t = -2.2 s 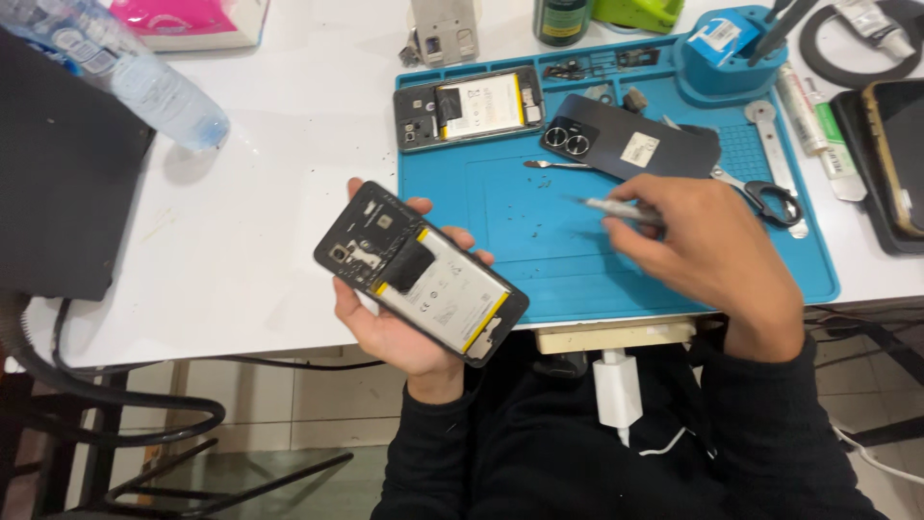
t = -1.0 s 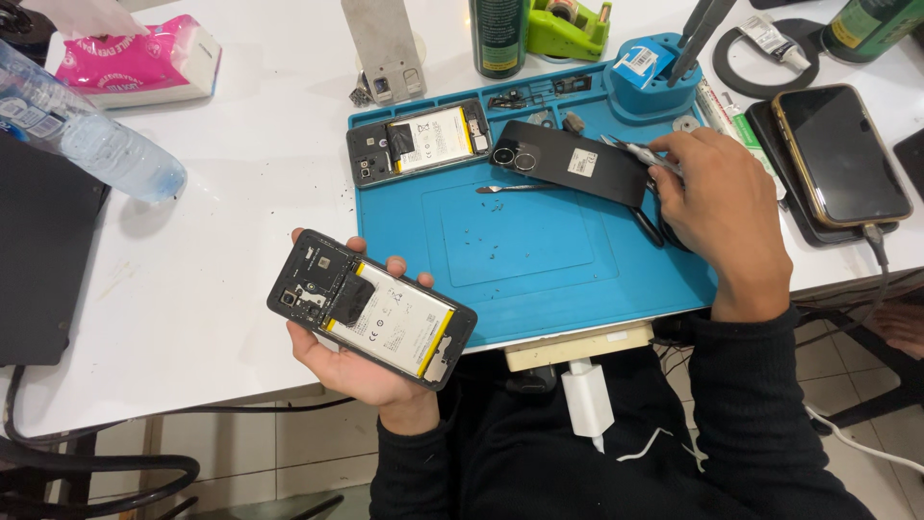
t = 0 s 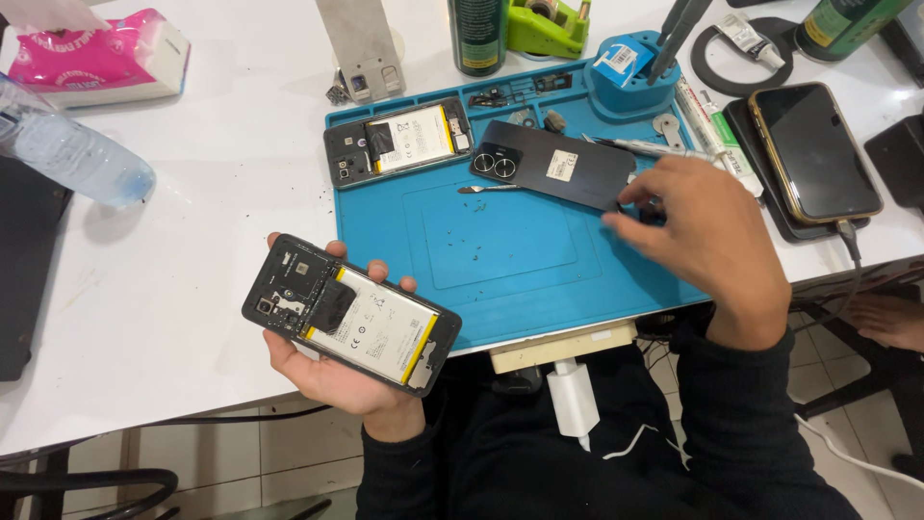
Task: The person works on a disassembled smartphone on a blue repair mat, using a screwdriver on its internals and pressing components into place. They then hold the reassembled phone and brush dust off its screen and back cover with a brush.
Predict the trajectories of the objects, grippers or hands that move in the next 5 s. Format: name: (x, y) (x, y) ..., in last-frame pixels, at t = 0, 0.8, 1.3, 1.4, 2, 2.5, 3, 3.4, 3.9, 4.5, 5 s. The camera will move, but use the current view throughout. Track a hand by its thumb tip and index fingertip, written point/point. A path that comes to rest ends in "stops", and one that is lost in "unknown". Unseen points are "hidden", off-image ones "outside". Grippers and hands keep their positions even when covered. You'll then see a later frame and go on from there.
dark phone back cover: (553, 166) (595, 285) (606, 332) (596, 329) (539, 316) (565, 330) (548, 320) (554, 323) (532, 308) (524, 306) (523, 307)
right hand: (613, 226)/(630, 203) (665, 240)/(650, 221) (669, 309)/(616, 275) (658, 311)/(612, 275) (604, 312)/(567, 274) (637, 322)/(591, 281) (621, 310)/(577, 275) (629, 322)/(583, 283) (601, 316)/(566, 280) (597, 318)/(558, 280) (597, 312)/(556, 280)

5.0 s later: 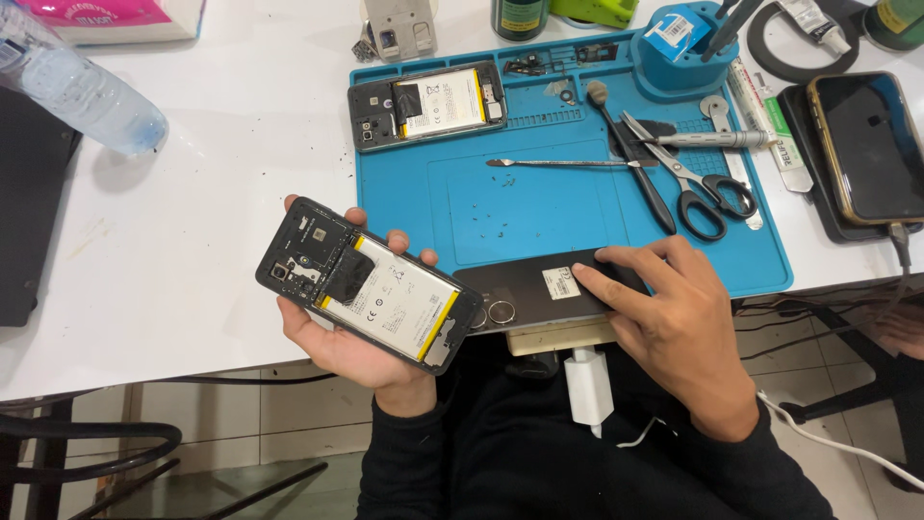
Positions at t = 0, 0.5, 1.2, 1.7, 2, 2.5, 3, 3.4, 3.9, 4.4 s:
dark phone back cover: (540, 290) (531, 284) (539, 282) (513, 248) (506, 228) (503, 212) (504, 219) (500, 221) stops
thin metal spudger: (567, 163) (567, 163) (567, 163) (567, 163) (567, 163) (567, 163) (567, 163) (572, 171) (608, 147) (646, 159)
left hand: (276, 296)/(290, 204) (277, 296)/(289, 208) (280, 299)/(292, 209) (277, 303)/(286, 215) (277, 309)/(280, 222) (280, 303)/(285, 217) stops
right hand: (618, 301)/(579, 266) (602, 296)/(565, 260) (611, 293)/(573, 255) (577, 270)/(547, 228) (563, 247)/(538, 211) (562, 230)/(533, 195) (586, 262)/(544, 208) (609, 185)/(609, 173) (593, 202)/(610, 160) (522, 268)/(539, 208)

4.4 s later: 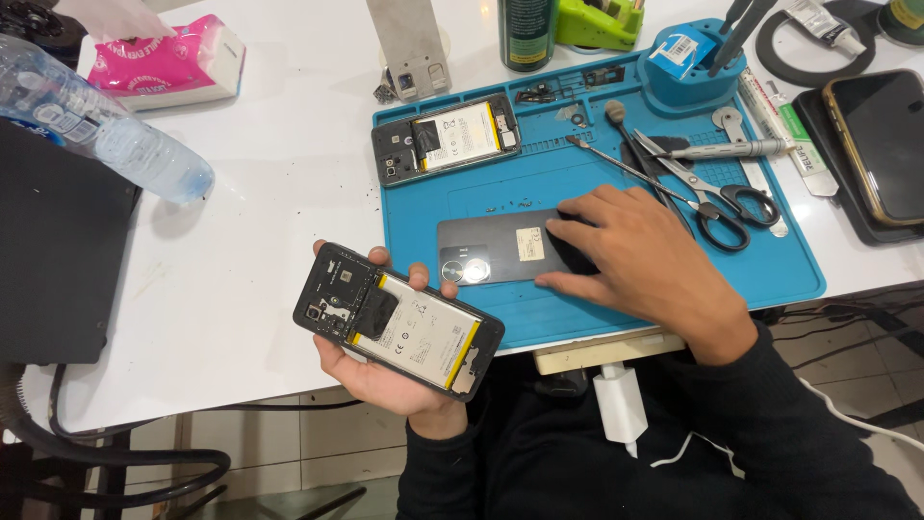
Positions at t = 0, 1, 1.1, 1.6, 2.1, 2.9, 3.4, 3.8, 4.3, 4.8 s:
dark phone back cover: (518, 247) (598, 194) (609, 203) (598, 210) (572, 220) (532, 228) (530, 251) (528, 263) (525, 250) (516, 225)
right hand: (545, 287)/(559, 226) (640, 223)/(642, 180) (643, 221)/(650, 167) (623, 241)/(636, 183) (595, 246)/(605, 187) (564, 260)/(570, 204) (595, 258)/(559, 227) (614, 292)/(558, 257) (603, 279)/(548, 246) (588, 254)/(535, 224)

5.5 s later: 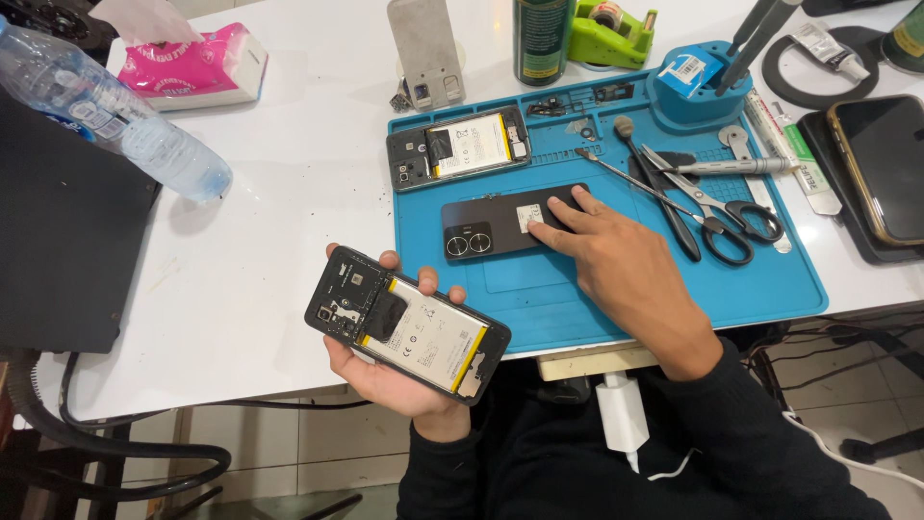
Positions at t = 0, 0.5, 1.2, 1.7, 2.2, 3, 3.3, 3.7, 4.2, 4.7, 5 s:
opened black smartphone: (407, 325) (407, 322) (412, 318) (398, 317) (406, 308) (410, 289) (410, 299) (417, 310) (475, 285) stops
dark phone back cover: (517, 222) (523, 220) (577, 134) (472, 144) (474, 156) (459, 143) stops
thin metal spudger: (642, 188) (642, 188) (642, 188) (642, 188) (642, 188) (642, 188) (642, 188) (642, 188) (642, 188) (658, 157) (662, 159)
thin black pry card: (661, 169) (661, 169) (661, 169) (661, 169) (661, 169) (661, 169) (661, 169) (661, 169) (654, 167) (641, 181) (643, 179)
black-handled scissors: (707, 202) (707, 202) (707, 202) (707, 202) (707, 202) (707, 202) (707, 202) (707, 202) (696, 184) (751, 216) (763, 220)
black-handled brush: (655, 189) (655, 189) (655, 189) (655, 189) (655, 189) (655, 189) (655, 189) (655, 189) (650, 171) (655, 153) (655, 151)
left hand: (325, 332)/(331, 252) (325, 329)/(332, 249) (329, 326)/(341, 243) (319, 324)/(327, 246) (327, 310)/(338, 231) (336, 289)/(354, 224) (332, 297)/(349, 227) (354, 318)/(350, 234) (413, 268)/(426, 215) (423, 272)/(433, 229) (424, 271)/(436, 227)
right hand: (584, 253)/(536, 223) (591, 255)/(540, 217) (638, 187)/(648, 146) (522, 167)/(510, 138) (518, 168)/(512, 140) (526, 180)/(485, 144) (563, 213)/(552, 177) (637, 213)/(645, 181) (633, 216)/(634, 181) (620, 215)/(641, 176) (628, 206)/(649, 184)

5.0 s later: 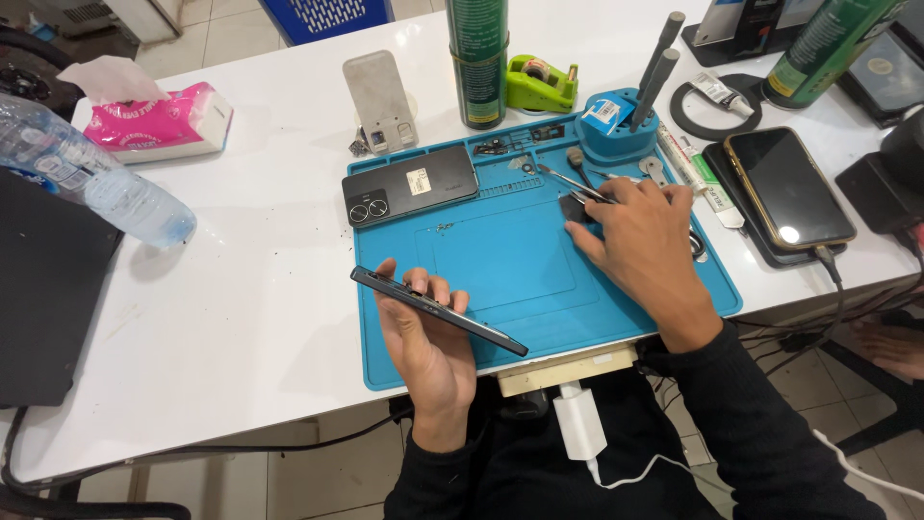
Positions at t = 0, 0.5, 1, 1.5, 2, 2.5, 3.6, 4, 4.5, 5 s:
opened black smartphone: (439, 311) (453, 292) (440, 297) (445, 296) (443, 293) (462, 304) stops
silver screwdriver: (653, 188) (644, 194) (633, 201) stops
thin metal spudger: (586, 189) (590, 172) (605, 191) stops
thin black pry card: (577, 208) (579, 195) (548, 248) (524, 293) (507, 297) (519, 297) (518, 295) (515, 302) (502, 301) hidden
black-handled scissors: (681, 238) (660, 236) (635, 232) stops
black-handled brush: (588, 183) (606, 193) (607, 209) stops
left hand: (383, 302)/(394, 261) (414, 284)/(409, 261) (417, 290)/(415, 256) (370, 330)/(414, 260) (413, 317)/(392, 254) (471, 315)/(433, 254) (483, 307)/(445, 259) (484, 310)/(443, 261) (480, 312)/(443, 259) (476, 320)/(440, 256)
right hand: (572, 233)/(589, 213) (604, 196)/(608, 187) (559, 258)/(573, 261) (539, 325)/(557, 300) (500, 336)/(489, 255) (513, 315)/(509, 292) (506, 319)/(500, 302) (499, 327)/(496, 308) (495, 331)/(491, 307) (492, 333)/(484, 313)

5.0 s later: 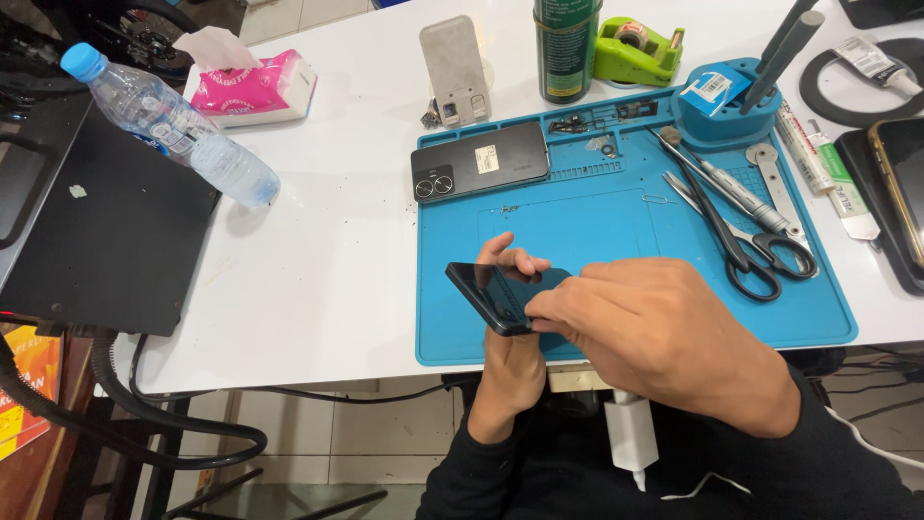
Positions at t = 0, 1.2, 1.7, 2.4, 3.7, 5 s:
opened black smartphone: (523, 296) (523, 300) (523, 298) (513, 297) (523, 294) (455, 315)
thin black pry card: hidden hidden hidden hidden (583, 279) (640, 259)
left hand: (539, 312)/(508, 237) (562, 303)/(508, 239) (560, 304)/(509, 237) (544, 298)/(521, 265) (537, 294)/(523, 268) (372, 323)/(451, 231)
right hand: (555, 329)/(548, 308) (554, 327)/(546, 312) (553, 333)/(547, 315) (544, 307)/(528, 306) (539, 289)/(546, 268) (750, 200)/(756, 186)

